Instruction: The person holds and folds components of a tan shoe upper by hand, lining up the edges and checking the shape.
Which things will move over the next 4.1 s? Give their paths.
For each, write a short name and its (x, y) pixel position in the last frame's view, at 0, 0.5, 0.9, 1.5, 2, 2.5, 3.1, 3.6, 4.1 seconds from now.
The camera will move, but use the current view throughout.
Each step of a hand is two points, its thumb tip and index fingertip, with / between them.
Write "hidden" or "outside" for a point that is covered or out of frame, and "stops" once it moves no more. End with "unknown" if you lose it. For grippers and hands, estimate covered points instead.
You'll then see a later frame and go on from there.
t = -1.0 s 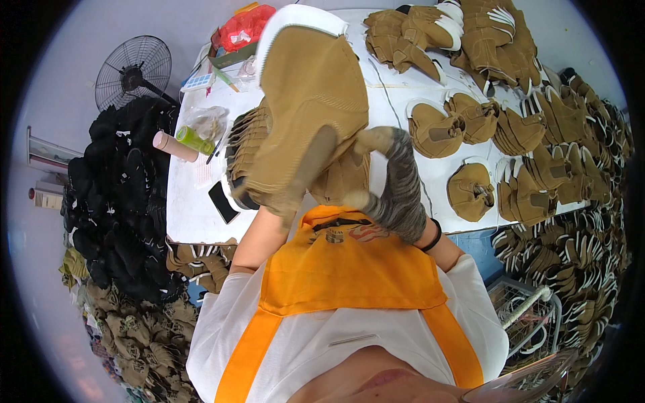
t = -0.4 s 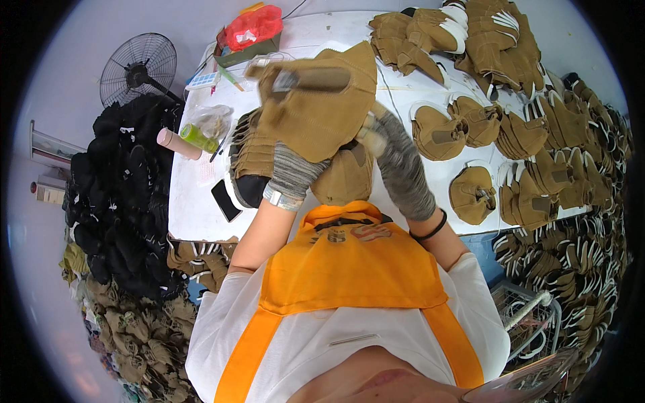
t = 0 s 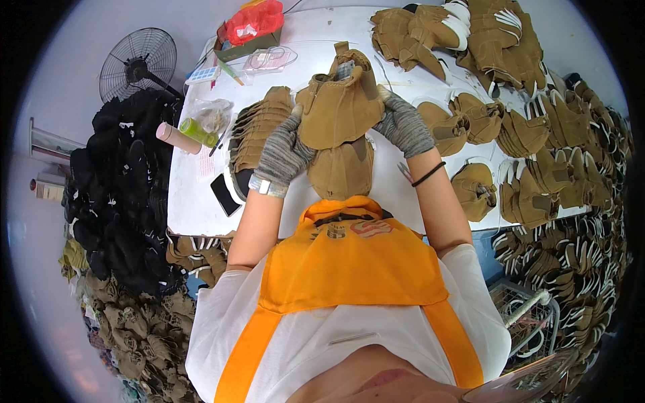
tan shoe upper with white toe trim: (340, 103) (338, 149) (341, 151) hidden hidden hidden hidden hidden hidden
stack of tan shoe uppers: (341, 169) (341, 169) (333, 161) (283, 131) (327, 160) (336, 126) (354, 127) (357, 113) (371, 110)
left hand: (297, 114)/(315, 107) (305, 163)/(308, 158) (305, 158)/(301, 162) (351, 183)/(345, 159) (323, 235)/(326, 223) (340, 189)/(331, 168) (335, 80)/(313, 61) (340, 62)/(314, 50) (348, 58)/(322, 47)
right hand: (380, 90)/(367, 91) (370, 141)/(370, 132) (378, 150)/(377, 137) (346, 147)/(342, 128) (321, 217)/(308, 211) (335, 165)/(329, 148) (367, 188)/(371, 179) (373, 199)/(366, 178) (374, 190)/(368, 171)

